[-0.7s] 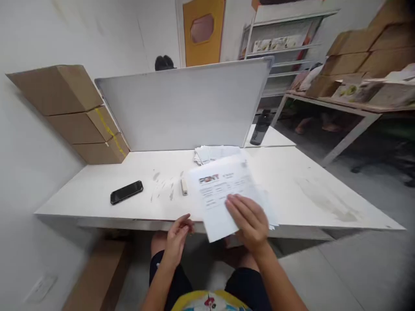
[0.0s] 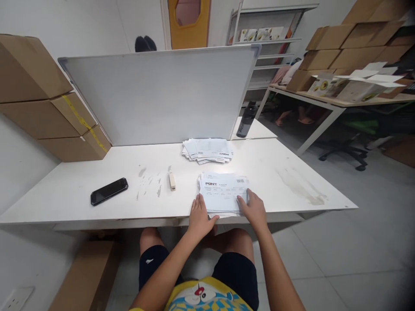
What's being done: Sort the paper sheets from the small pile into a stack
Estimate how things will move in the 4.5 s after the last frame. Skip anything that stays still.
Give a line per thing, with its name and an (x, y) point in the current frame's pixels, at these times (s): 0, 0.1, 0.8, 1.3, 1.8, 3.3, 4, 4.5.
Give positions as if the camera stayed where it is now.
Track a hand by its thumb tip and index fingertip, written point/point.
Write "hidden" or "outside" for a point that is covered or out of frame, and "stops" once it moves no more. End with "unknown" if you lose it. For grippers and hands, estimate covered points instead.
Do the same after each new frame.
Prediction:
PONY sheets with printed table: (211, 149) (211, 149) (215, 149) (200, 159) (183, 203) (176, 203) (171, 202) (152, 217)
left hand: (216, 216)/(203, 195) (213, 215)/(204, 196) (200, 208)/(200, 198) (188, 196)/(195, 188) (164, 207)/(165, 205) (158, 205)/(155, 197) (159, 203)/(150, 195) (140, 218)/(128, 209)
right hand: (243, 195)/(250, 189) (243, 194)/(251, 187) (203, 153)/(206, 151) (212, 174)/(202, 164) (205, 205)/(216, 183) (197, 197)/(196, 186) (178, 194)/(174, 192) (167, 216)/(164, 199)

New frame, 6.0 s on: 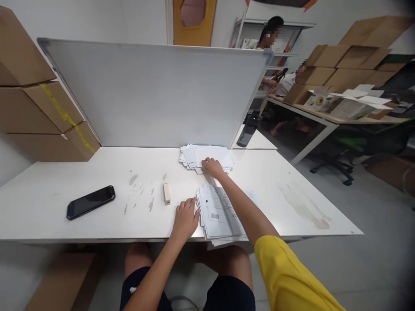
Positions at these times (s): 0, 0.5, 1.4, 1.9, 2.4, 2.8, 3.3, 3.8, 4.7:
Testing Report cover sheets: (213, 156) (215, 160) (182, 205) (171, 214) (164, 237) (165, 222) (167, 212) (167, 213) (230, 219)
left hand: (199, 209)/(196, 198) (200, 208)/(197, 196) (163, 210)/(160, 204) (155, 219)/(150, 209) (141, 241)/(138, 232) (145, 225)/(140, 211) (150, 216)/(141, 202) (150, 214)/(145, 206) (202, 225)/(194, 206)
right hand: (203, 167)/(204, 163) (208, 163)/(207, 165) (211, 208)/(212, 202) (198, 213)/(193, 208) (189, 225)/(188, 206) (190, 210)/(187, 200) (168, 207)/(165, 198) (169, 208)/(165, 203) unknown

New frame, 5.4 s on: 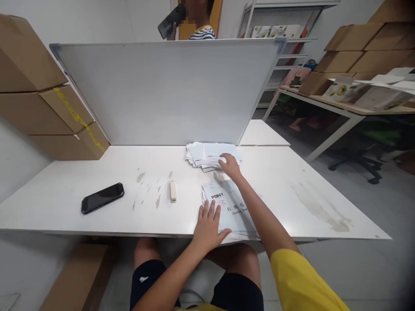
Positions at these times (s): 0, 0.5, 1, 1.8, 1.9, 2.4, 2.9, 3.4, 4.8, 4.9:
pale sheets with small PONY logo: (219, 154) (217, 155) (178, 224) (170, 215) (168, 210) (173, 209) (169, 211) (165, 222) (176, 206) (177, 207)
left hand: (231, 232)/(221, 207) (231, 237)/(224, 210) (178, 235)/(186, 226) (155, 212)/(152, 208) (154, 212)/(151, 209) (158, 216)/(155, 216) (156, 216)/(156, 216) (153, 218)/(152, 218) (178, 186)/(179, 178) (178, 187)/(180, 179)
right hand: (219, 161)/(219, 156) (209, 159)/(210, 159) (195, 247)/(186, 242) (200, 215)/(198, 210) (200, 213)/(197, 207) (204, 209)/(201, 203) (216, 207)/(210, 208) (199, 219)/(193, 211) (192, 212)/(192, 198) (192, 212)/(192, 198)

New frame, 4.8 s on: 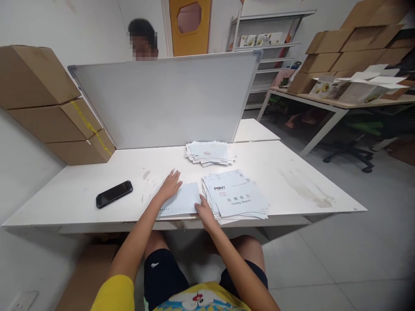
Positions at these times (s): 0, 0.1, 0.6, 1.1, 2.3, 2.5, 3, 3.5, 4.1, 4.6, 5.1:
pale sheets with small PONY logo: (180, 200) (180, 200) (184, 208) (233, 192) stops
sheets with red stamp: (211, 150) (211, 150) (211, 150) (211, 150) (208, 155) (209, 153) (207, 155) (206, 156) (208, 156) (209, 158) (186, 168)
left hand: (181, 183)/(181, 176) (181, 184)/(182, 178) (183, 184)/(182, 177) (215, 199)/(211, 183) (212, 196)/(210, 185) (212, 195)/(210, 185) (211, 195)/(208, 184) (211, 194)/(209, 185) (211, 192)/(210, 184) (209, 190)/(210, 183) (180, 180)/(184, 174)
right hand: (195, 205)/(194, 193) (194, 205)/(194, 193) (205, 212)/(204, 197) (259, 197)/(259, 189) (228, 163)/(226, 165) (223, 164)/(223, 162) (221, 169)/(222, 161) (200, 167)/(203, 159) (205, 161)/(203, 156) (197, 163)/(197, 162) (217, 175)/(216, 173)

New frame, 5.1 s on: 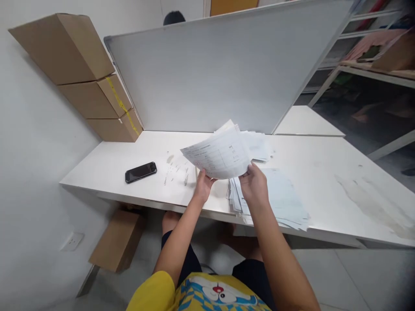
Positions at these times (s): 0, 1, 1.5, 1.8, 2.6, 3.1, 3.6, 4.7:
sheets with red stamp: (218, 154) (224, 201) (220, 201) (220, 196) (205, 208) (203, 192) (202, 189) (217, 211)
left hand: (204, 166)/(208, 160) (201, 208)/(200, 206) (203, 211)/(204, 214) (195, 206)/(194, 215) (176, 195)/(174, 189) (183, 183)/(183, 178) (184, 180)/(184, 173) unknown
right hand: (247, 167)/(246, 164) (280, 209)/(282, 191) (210, 228)/(210, 208) (243, 192)/(251, 178) (230, 203)/(227, 190) (225, 187)/(224, 173) (200, 184)/(195, 177) (241, 237)/(231, 221)

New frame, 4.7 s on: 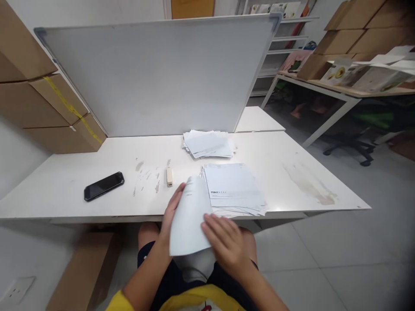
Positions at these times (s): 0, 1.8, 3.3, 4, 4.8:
sheets with red stamp: (191, 218) (233, 190) stops
pale sheets with small PONY logo: (211, 143) (173, 224) (174, 218) (166, 206) (171, 200)

